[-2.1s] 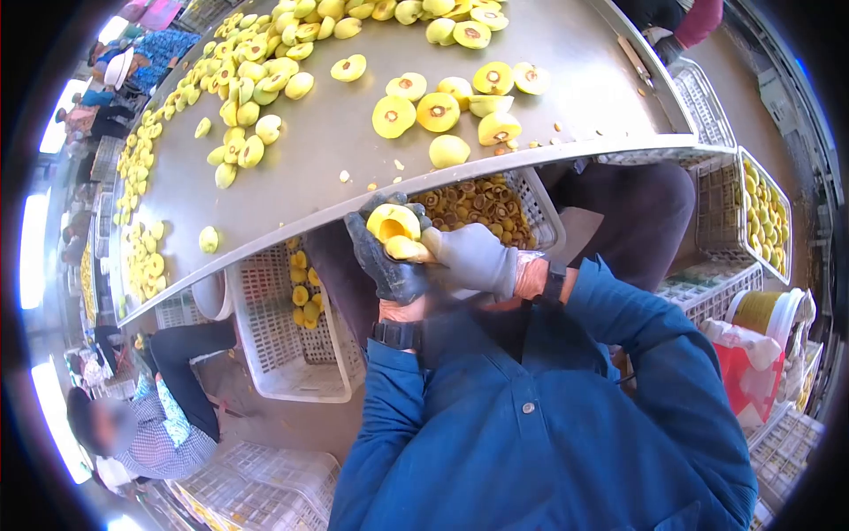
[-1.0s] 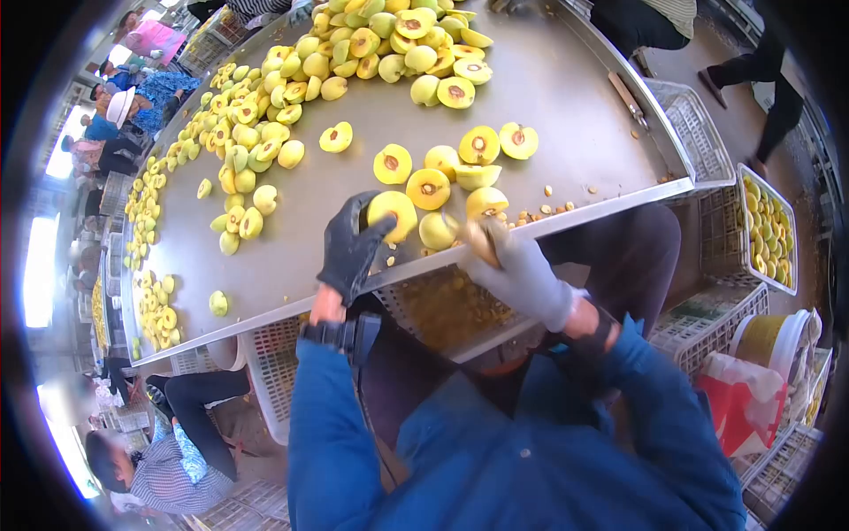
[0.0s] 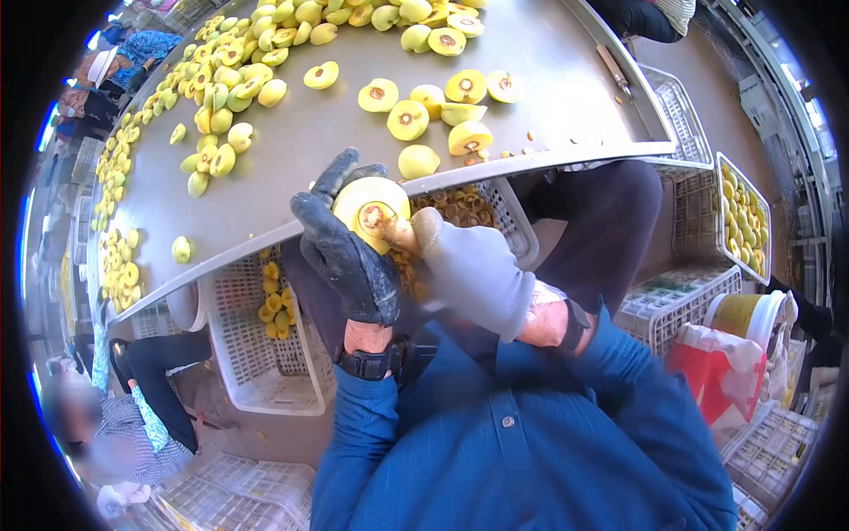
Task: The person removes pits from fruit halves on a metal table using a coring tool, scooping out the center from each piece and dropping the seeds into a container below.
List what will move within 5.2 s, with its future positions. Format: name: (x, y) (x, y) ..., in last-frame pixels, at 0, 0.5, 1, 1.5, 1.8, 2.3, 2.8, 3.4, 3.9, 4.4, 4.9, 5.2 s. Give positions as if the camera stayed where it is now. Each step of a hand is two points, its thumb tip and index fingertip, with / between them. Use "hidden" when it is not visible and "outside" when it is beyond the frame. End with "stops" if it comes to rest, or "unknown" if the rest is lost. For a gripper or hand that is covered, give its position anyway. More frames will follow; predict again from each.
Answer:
wooden-handled coring tool: (401, 234) (402, 250) (397, 268) (369, 264) (366, 268) (422, 247) (403, 241) (470, 241) (427, 138) (402, 232) (410, 256) (415, 267)
yellow peach half: (371, 212) (375, 219) (370, 229) (342, 231) (335, 232) (287, 257) (264, 257) hidden hidden hidden hidden hidden
yellow peach half: (378, 96) (378, 96) (378, 96) (378, 96) (378, 96) (378, 96) (378, 96) (380, 97) (376, 170) (372, 220) (382, 230) (403, 236)
left hand: (336, 234)/(362, 187) (298, 205)/(352, 163) (278, 226)/(358, 175) (254, 223)/(329, 181) (263, 236)/(307, 189) (254, 264)/(277, 218) (223, 286)/(242, 243) (383, 97)/(362, 81) (363, 156)/(360, 136) (322, 209)/(363, 183) (335, 213)/(371, 191) (382, 206)/(405, 201)
right hand: (412, 252)/(424, 241) (400, 281)/(402, 264) (404, 307)/(408, 294) (391, 298)/(384, 285) (381, 281)/(388, 261) (431, 263)/(433, 248) (395, 273)/(394, 241) (467, 260)/(470, 238) (404, 160)/(408, 155) (407, 258)/(430, 245) (405, 289)/(409, 268) (419, 296)/(429, 283)

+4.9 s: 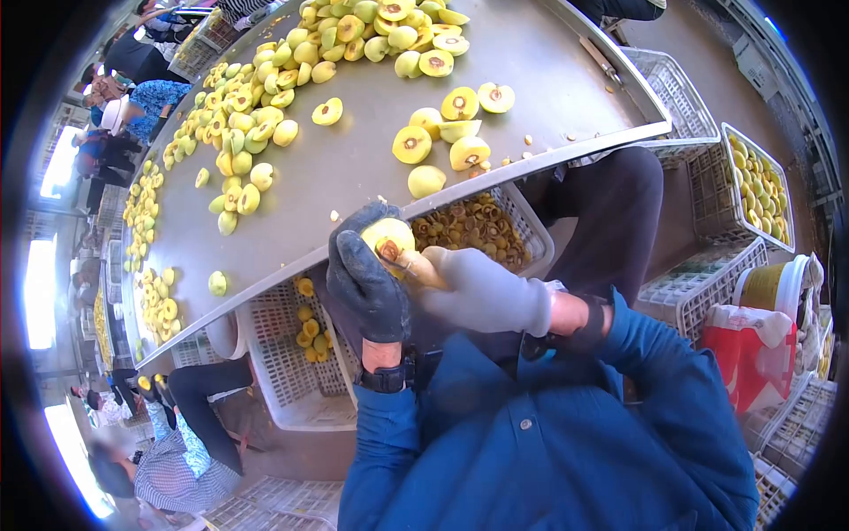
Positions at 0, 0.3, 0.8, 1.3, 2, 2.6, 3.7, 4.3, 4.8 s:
wooden-handled coring tool: (419, 267) (423, 276) (423, 271) (430, 245) (489, 244) (419, 226) (400, 251) (396, 249) (411, 233)
yellow peach half: (387, 246) (403, 248) (385, 239) (349, 249) hidden hidden hidden hidden hidden
yellow peach half: (411, 143) (411, 143) (411, 143) (411, 143) (419, 140) (373, 221) (377, 229) (368, 230) (378, 217)
left hand: (344, 235)/(375, 213) (379, 224)/(403, 218) (317, 235)/(372, 199) (297, 255)/(334, 216) (428, 148)/(411, 120) (328, 220)/(353, 186) (338, 219)/(359, 198) (322, 226)/(348, 191) (331, 210)/(352, 177)
right hand: (417, 296)/(420, 278) (428, 301)/(439, 289) (441, 305)/(444, 327) (450, 262)/(459, 248) (497, 255)/(507, 248) (411, 247)/(423, 227) (419, 279)/(426, 260) (407, 277)/(413, 263) (408, 266)/(410, 256)

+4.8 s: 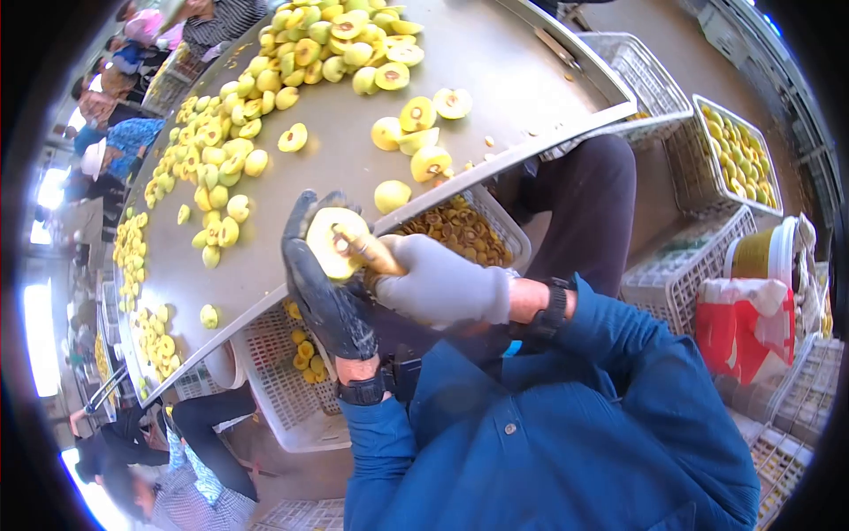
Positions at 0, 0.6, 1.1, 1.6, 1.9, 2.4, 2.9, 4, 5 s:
wooden-handled coring tool: (373, 252) (358, 286) (390, 243) (392, 258) (402, 253) (402, 255) (403, 292) (389, 301) (451, 272)
yellow peach half: (337, 242) (332, 264) (357, 292) (362, 287) (378, 288) (372, 280) (363, 282) (340, 291) hidden
left hand: (290, 242)/(309, 205) (343, 280)/(332, 244) (344, 269)/(341, 238) (331, 325)/(338, 288) (323, 329)/(341, 292) (318, 317)/(353, 279) (306, 293)/(359, 251) (305, 269)/(356, 257) (251, 275)/(230, 274)
right hand: (372, 286)/(375, 274) (367, 297)/(375, 279) (383, 276)/(385, 248) (382, 288)/(388, 258) (395, 285)/(397, 257) (391, 277)/(395, 284) (409, 314)/(420, 294) (398, 334)/(410, 336) (462, 278)/(466, 267)

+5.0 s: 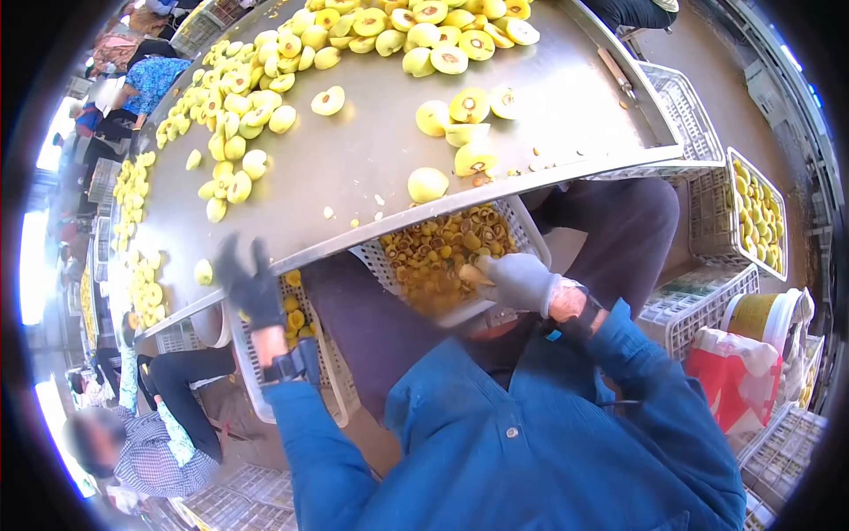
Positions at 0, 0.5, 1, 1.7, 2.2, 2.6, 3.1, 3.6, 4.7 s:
wooden-handled coring tool: (474, 275) (485, 275) (445, 261) (446, 272) (439, 302) (442, 278) (483, 265) (474, 291) (414, 290)
yellow peach half: (427, 185) (412, 174) (407, 240) (415, 250) (422, 275) (366, 240) hidden hidden hidden
yellow peach half: (328, 101) (328, 101) (328, 101) (328, 101) (328, 101) (328, 101) (328, 101) (339, 101) (389, 277)
left hand: (261, 241)/(238, 236) (426, 166)/(417, 155) (379, 224)/(410, 204) (351, 219)/(416, 202) (392, 271)/(427, 238) (301, 227)/(367, 196) (253, 281)/(241, 273) (348, 111)/(334, 93) (352, 271)/(388, 241)
right hand: (483, 283)/(488, 273) (488, 291)/(499, 278) (438, 293)/(461, 269) (443, 315)/(436, 318) (429, 335)/(431, 330) (448, 309)/(449, 325) (486, 278)/(496, 262) (475, 298)/(487, 287) (415, 305)/(430, 296)

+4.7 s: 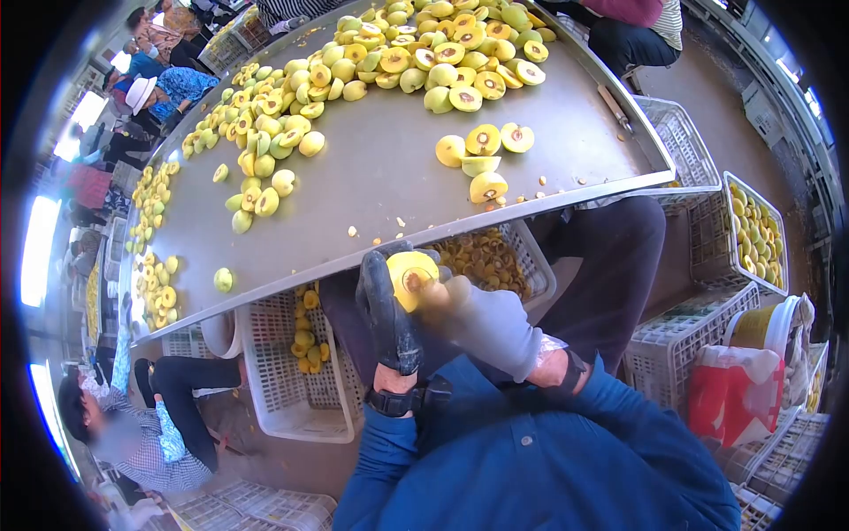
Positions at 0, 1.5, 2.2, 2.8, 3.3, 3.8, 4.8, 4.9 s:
wooden-handled coring tool: (432, 293) (477, 291) (453, 210) (472, 206) hidden hidden (464, 203) (465, 207)
yellow peach half: (413, 277) (380, 252) hidden hidden hidden hidden hidden hidden
bunch of yellow-green peach halves: (281, 146) (281, 146) (281, 146) (307, 147) (414, 205) stops
bunch of yellow peach halves: hidden hidden (314, 92) (314, 92) (314, 92) (337, 88) (386, 84) (393, 99)
left hand: (382, 267)/(412, 248) (355, 247)/(376, 235) (254, 181)/(236, 170) (299, 127)/(293, 114) (306, 81)/(293, 71) unknown
right hand: (433, 307)/(447, 299) (480, 307)/(480, 298) (438, 234)/(437, 210) (458, 218)/(448, 197) (458, 215)/(450, 194) unknown

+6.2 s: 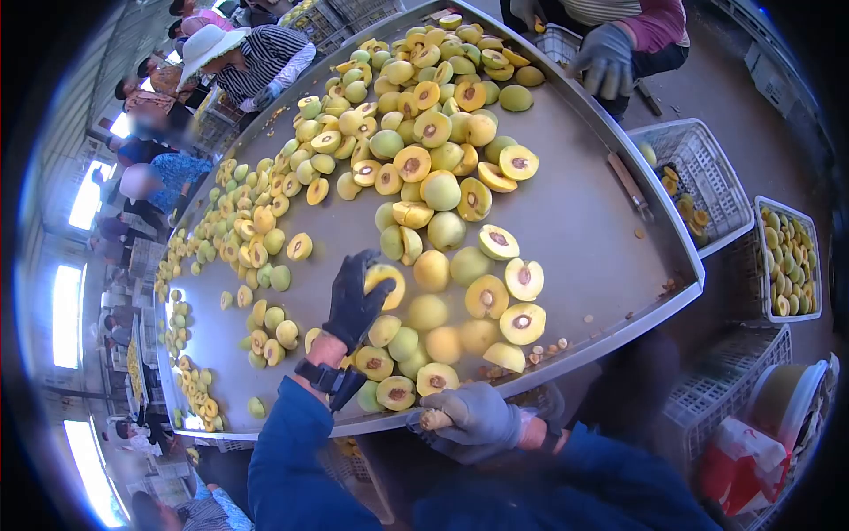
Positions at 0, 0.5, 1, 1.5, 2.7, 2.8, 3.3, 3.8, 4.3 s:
wooden-handled coring tool: (435, 419) (437, 415) (443, 417) (438, 417) (410, 484) (412, 484) (418, 485) (418, 490) (414, 526)
yellow peach half: hidden (370, 335) (370, 335) (320, 345) outside outside (390, 503) outside outside
yellow peach half: (300, 246) (300, 246) (304, 248) (334, 269) stops
left hand: (396, 284)/(384, 253) (378, 247)/(363, 223) (320, 255)/(303, 233) (346, 341)/(334, 314) (351, 476)/(373, 447) (358, 479)/(373, 451) (389, 483)/(378, 464) (368, 493)/(369, 460) (351, 515)/(388, 489)
right hand: (434, 423)/(427, 405) (430, 421)/(423, 404) (428, 424)/(423, 402) (429, 422)/(422, 402) (413, 493)/(419, 488) (414, 494)/(427, 491) (425, 494)/(439, 487) (421, 508)/(420, 496) outside

